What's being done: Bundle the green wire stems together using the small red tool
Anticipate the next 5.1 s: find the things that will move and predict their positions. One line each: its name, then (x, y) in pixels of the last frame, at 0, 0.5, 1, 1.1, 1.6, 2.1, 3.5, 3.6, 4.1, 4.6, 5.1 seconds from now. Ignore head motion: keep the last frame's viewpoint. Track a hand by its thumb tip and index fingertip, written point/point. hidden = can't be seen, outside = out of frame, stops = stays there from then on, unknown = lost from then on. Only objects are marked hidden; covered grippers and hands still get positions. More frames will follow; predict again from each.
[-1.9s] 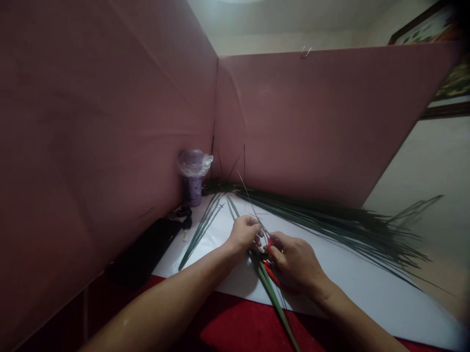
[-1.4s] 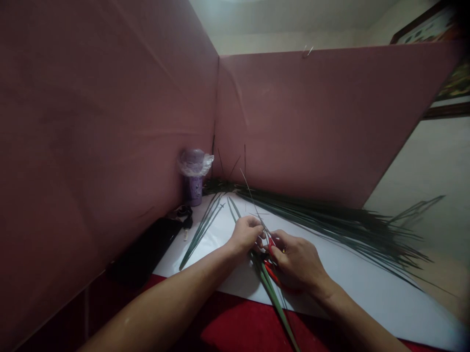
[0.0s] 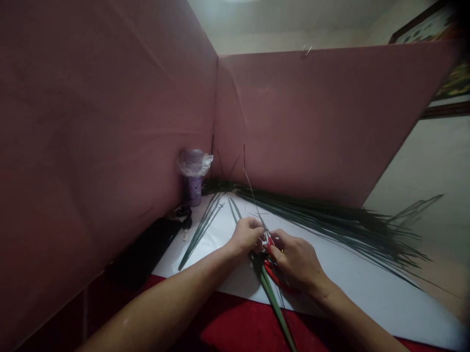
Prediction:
left hand: (263, 232)/(264, 231) (263, 232)/(264, 231) (264, 232)/(264, 232) (264, 231)/(263, 230) (252, 211)/(250, 215) (254, 214)/(250, 218) stops
right hand: (273, 243)/(273, 245) (275, 244)/(273, 247) (276, 244)/(273, 246) (275, 244)/(272, 245) (271, 250)/(268, 250) (270, 251)/(268, 253) (269, 252)/(266, 250) (269, 251)/(265, 250) (270, 251)/(267, 252) stops

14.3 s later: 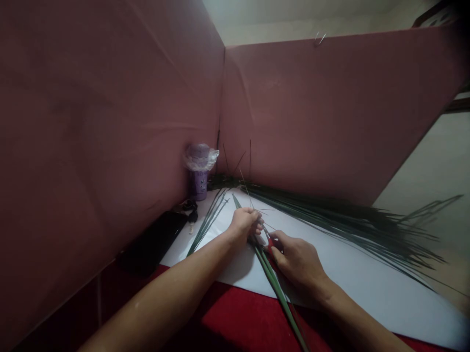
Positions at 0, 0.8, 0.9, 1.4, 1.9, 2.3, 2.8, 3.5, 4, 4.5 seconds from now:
left hand: (259, 214)/(261, 216) (258, 214)/(261, 215) (259, 214)/(261, 215) (260, 213)/(260, 216) (261, 217)/(262, 217) (263, 217)/(263, 217) (269, 218)/(268, 220) (265, 220)/(268, 221) (259, 214)/(259, 215) (243, 202)/(243, 204)
right hand: (275, 245)/(274, 246) (276, 244)/(274, 245) (276, 244)/(274, 245) (277, 242)/(273, 241) (272, 234)/(271, 232) (268, 237)/(269, 230) (269, 236)/(269, 229) stops

